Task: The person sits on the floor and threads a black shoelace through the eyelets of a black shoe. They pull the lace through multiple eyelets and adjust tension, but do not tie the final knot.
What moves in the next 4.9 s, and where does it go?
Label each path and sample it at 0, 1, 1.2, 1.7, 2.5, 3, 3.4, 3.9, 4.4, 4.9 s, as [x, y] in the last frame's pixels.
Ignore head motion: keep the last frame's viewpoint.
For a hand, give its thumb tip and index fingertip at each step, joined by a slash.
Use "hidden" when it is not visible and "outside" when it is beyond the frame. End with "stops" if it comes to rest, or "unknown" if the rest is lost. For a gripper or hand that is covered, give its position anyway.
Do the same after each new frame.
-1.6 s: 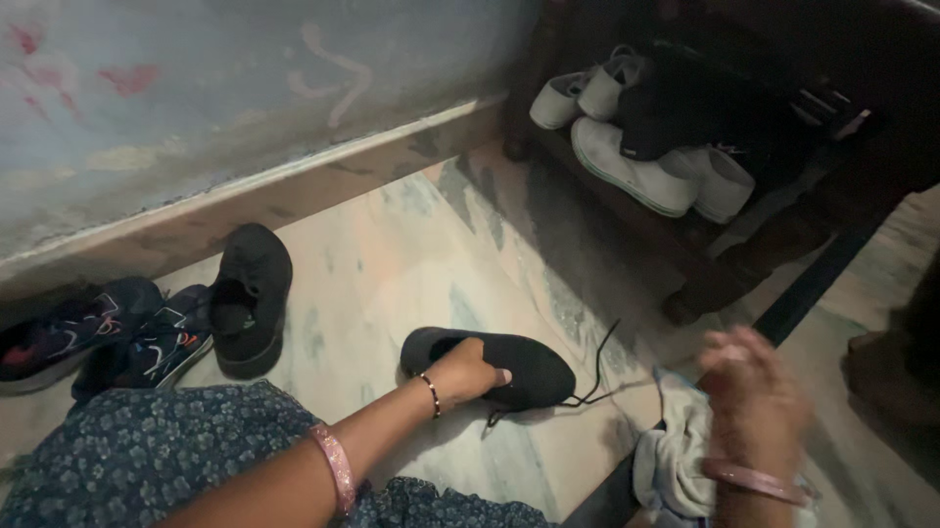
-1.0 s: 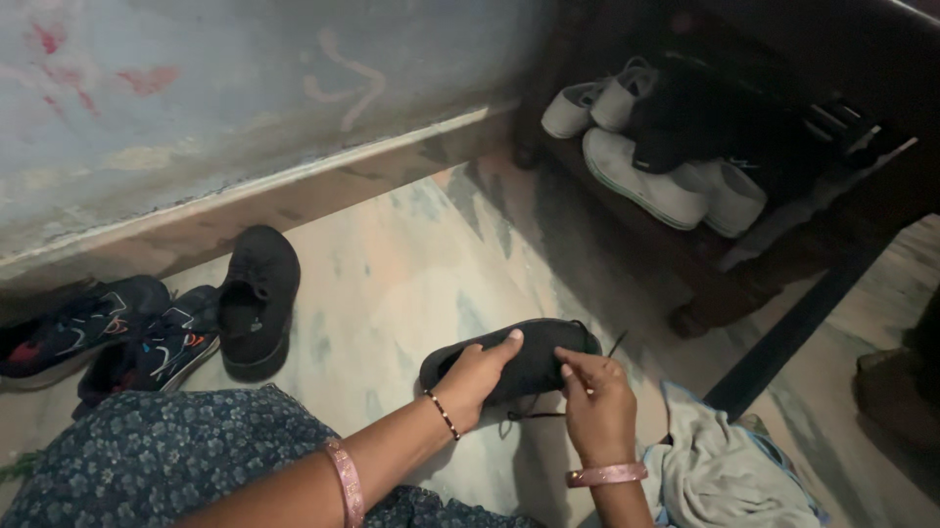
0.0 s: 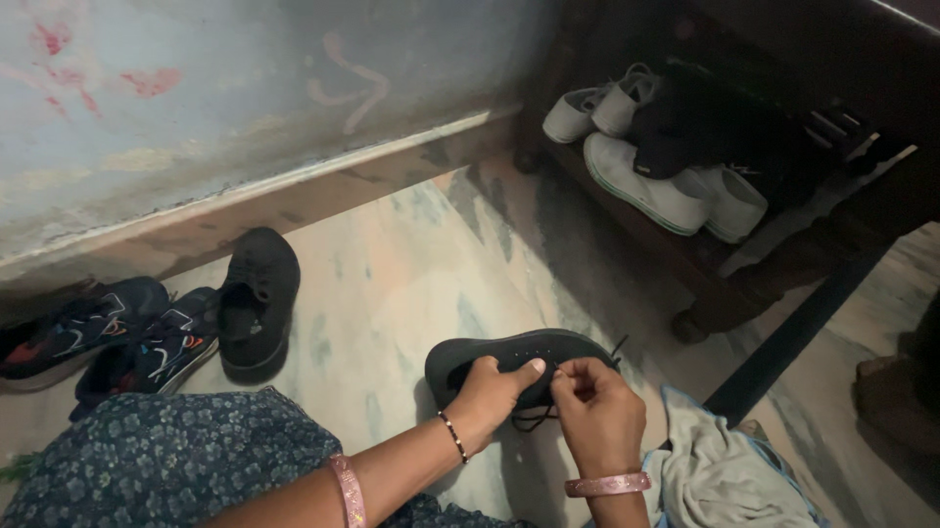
black shoe: [517, 370] [520, 368] [511, 370] [511, 378] [515, 367] [521, 371] [516, 386] [515, 383] [516, 392] [515, 401]
black shoelace: [546, 412] [544, 413] [541, 412] [529, 429] [540, 422] [537, 426] [527, 442] [614, 361] [549, 444] [550, 447]
left hand: [539, 362]/[526, 377] [532, 344]/[517, 385] [542, 360]/[513, 393] [539, 364]/[536, 388] [544, 361]/[537, 378] [543, 360]/[532, 376] [542, 372]/[538, 387] [540, 367]/[544, 376] [543, 374]/[534, 387] [533, 375]/[544, 386]
right hand: [560, 375]/[565, 374] [559, 380]/[564, 381] [553, 381]/[558, 380] [548, 386]/[560, 388] [551, 385]/[559, 388] [558, 388]/[564, 380] [556, 395]/[566, 394] [555, 391]/[564, 390] [555, 401]/[568, 390] [540, 406]/[561, 383]

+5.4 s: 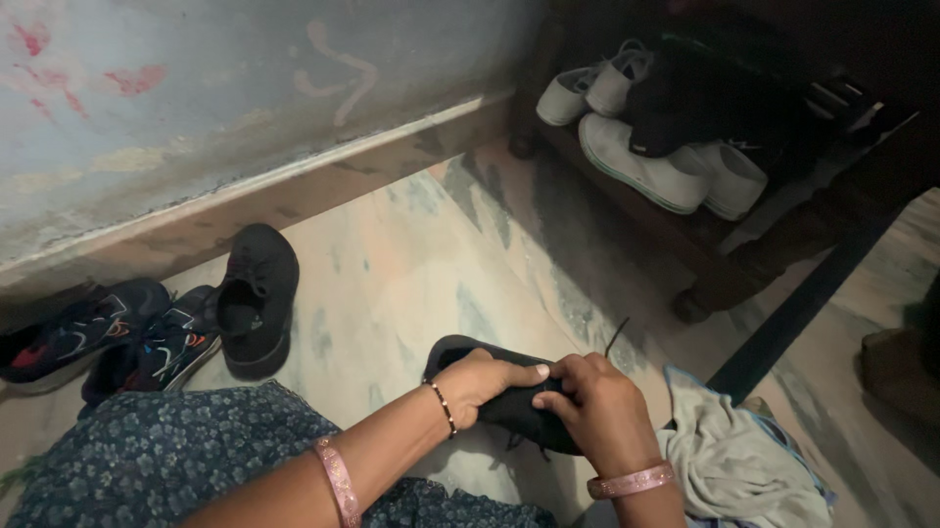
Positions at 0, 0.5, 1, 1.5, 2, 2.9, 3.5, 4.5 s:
black shoe: [514, 396] [514, 394] [512, 400] [501, 375] [511, 389] [515, 414] [515, 391] [530, 369]
black shoelace: [538, 440] [543, 394] [611, 347] [606, 346] [606, 343] [590, 390] [597, 361] [607, 339]
left hand: [540, 370]/[533, 384] [534, 373]/[535, 382] [538, 377]/[544, 383] [537, 384]/[510, 385] [539, 402]/[513, 395] [539, 431]/[506, 413] [536, 384]/[507, 371] [528, 340]/[535, 343]
right hand: [535, 404]/[556, 374] [543, 413]/[551, 373] [541, 404]/[548, 378] [542, 403]/[550, 374] [559, 376]/[563, 378] [635, 338]/[629, 339] [579, 359]/[585, 390] [592, 358]/[572, 350]

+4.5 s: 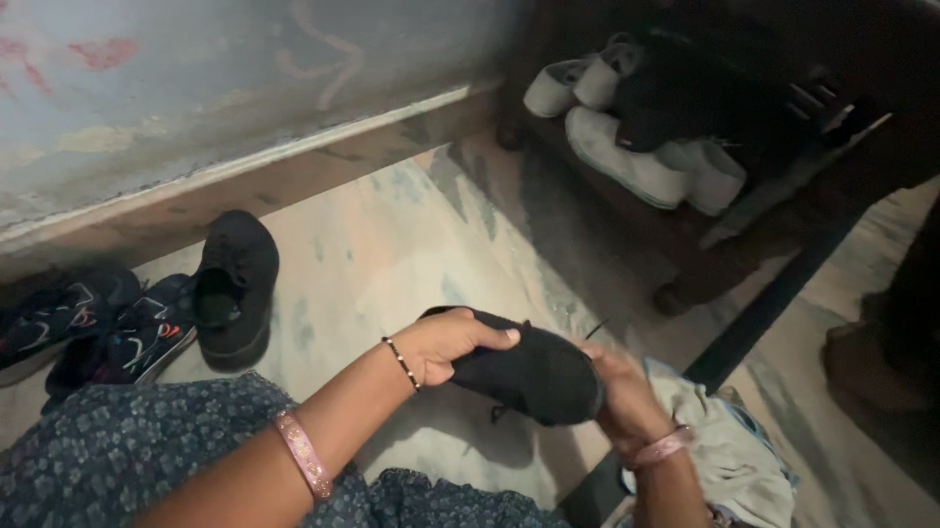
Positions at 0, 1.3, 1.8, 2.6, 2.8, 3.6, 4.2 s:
black shoe: [514, 365] [493, 373] [512, 419] [496, 349] [466, 333] [492, 277] [442, 348]
black shoelace: [590, 336] [533, 358] [623, 399] [561, 337] [589, 335] [529, 352] [597, 348]
left hand: [512, 336]/[519, 339] [522, 377]/[497, 374] [529, 416]/[500, 391] [524, 345]/[495, 344] [505, 349]/[478, 342] [517, 286]/[486, 331] [451, 318]/[460, 316]
right hand: [576, 355]/[556, 346] [539, 356]/[546, 364] [744, 352]/[734, 348] [578, 335]/[568, 296] [530, 354]/[526, 327] [480, 362]/[477, 346] [721, 366]/[706, 382]

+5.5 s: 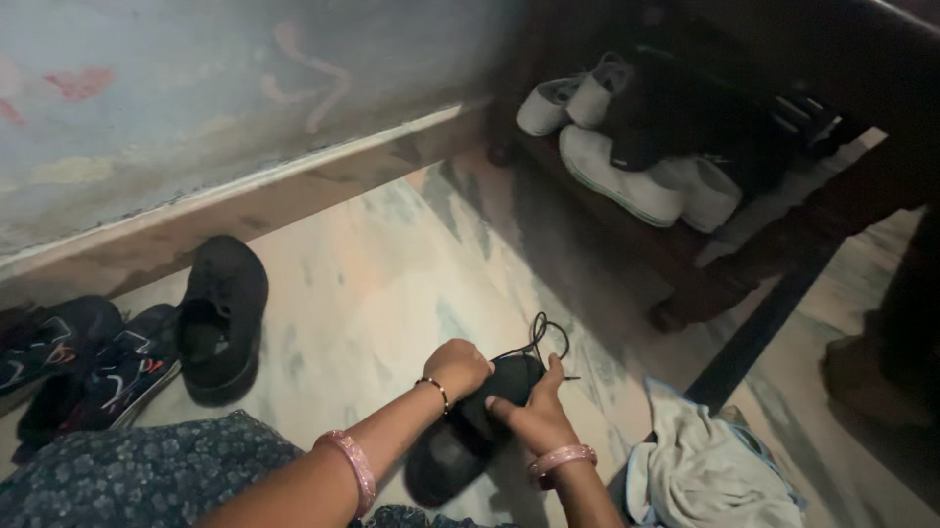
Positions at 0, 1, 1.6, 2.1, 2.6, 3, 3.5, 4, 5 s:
black shoe: [474, 427] [471, 414] [385, 473] [385, 473] [385, 473] [385, 473] [452, 382] [459, 368] [463, 373]
black shoelace: [532, 340] [513, 320] [488, 372] [476, 429] [475, 456] [494, 422] [429, 324] [424, 308] [430, 303]
left hand: [493, 367]/[483, 371] [468, 333]/[476, 340] [464, 250]/[484, 256] [459, 245]/[475, 256] [511, 365]/[516, 359] [447, 225]/[423, 218] [475, 363]/[460, 369] [483, 370]/[450, 345] [475, 379]/[466, 349]
right hand: [490, 402]/[555, 358] [519, 380]/[529, 374] [635, 321]/[609, 320] [694, 329]/[676, 327] [531, 375]/[530, 358] [626, 307]/[619, 301] [528, 351]/[529, 341] [511, 368]/[513, 370] [508, 383]/[514, 381]

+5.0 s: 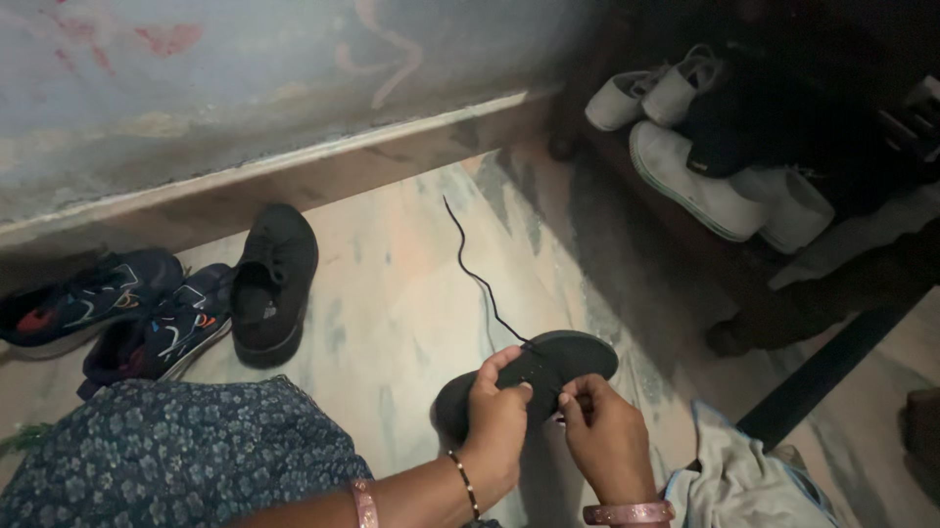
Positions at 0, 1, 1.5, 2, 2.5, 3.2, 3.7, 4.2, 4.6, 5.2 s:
black shoe: [529, 384] [532, 394] [527, 396] [526, 399] [515, 395] [505, 410] [498, 415] [500, 432] [506, 434] [531, 382]
black shoelace: [491, 298] [500, 305] [498, 309] [502, 310] [505, 312] [510, 314] [514, 314] [520, 318] [519, 319] [516, 311]
left hand: [530, 386]/[521, 351] [544, 385]/[544, 367] [545, 382]/[547, 365] [546, 385]/[550, 371] [551, 392]/[554, 374] [531, 393]/[528, 373] [519, 397]/[523, 383] [526, 401]/[529, 407] [526, 410]/[535, 401] [566, 395]/[566, 357]
right hand: [565, 395]/[570, 394] [564, 399]/[573, 406] [561, 398]/[570, 405] [554, 401]/[569, 408] [561, 403]/[569, 412] [545, 404]/[553, 402] [538, 418]/[547, 415] [537, 417]/[545, 416] [540, 420]/[548, 421] [574, 395]/[581, 397]

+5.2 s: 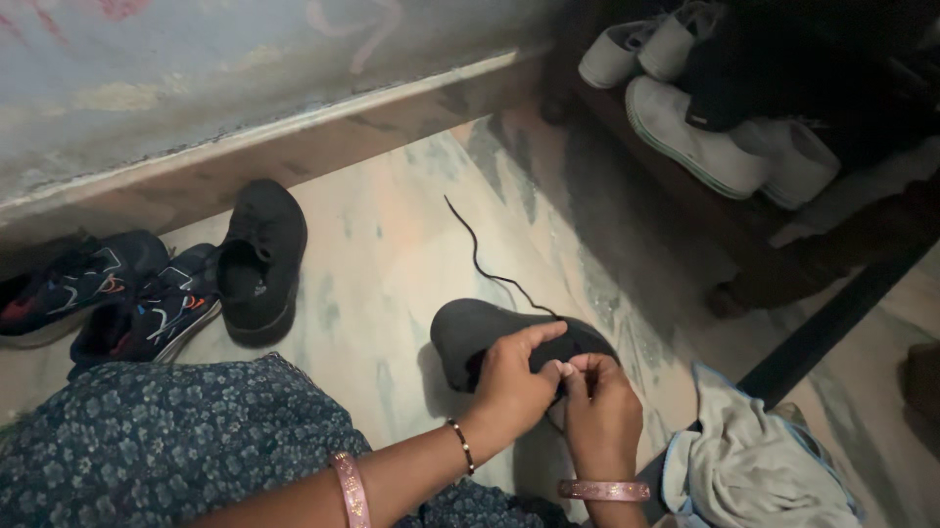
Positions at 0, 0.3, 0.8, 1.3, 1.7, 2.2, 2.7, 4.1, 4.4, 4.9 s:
black shoe: [521, 352] [526, 359] [524, 367] [525, 369] [533, 363] [529, 364] [525, 349] [524, 373] [512, 371] [515, 362]
left hand: [562, 364]/[560, 326] [554, 352]/[552, 331] [544, 356]/[543, 337] [544, 361]/[544, 341] [540, 358]/[543, 340] [540, 360]/[534, 343] [549, 356]/[547, 334] [523, 355]/[527, 325] [524, 345]/[527, 312] [527, 347]/[522, 324]
right hand: [570, 364]/[578, 366] [561, 367]/[569, 373] [555, 374]/[562, 376] [558, 372]/[564, 373] [557, 370]/[567, 372] [552, 374]/[559, 375] [565, 367]/[575, 366] [550, 360]/[571, 363] [550, 354]/[559, 344] [536, 349]/[541, 349]

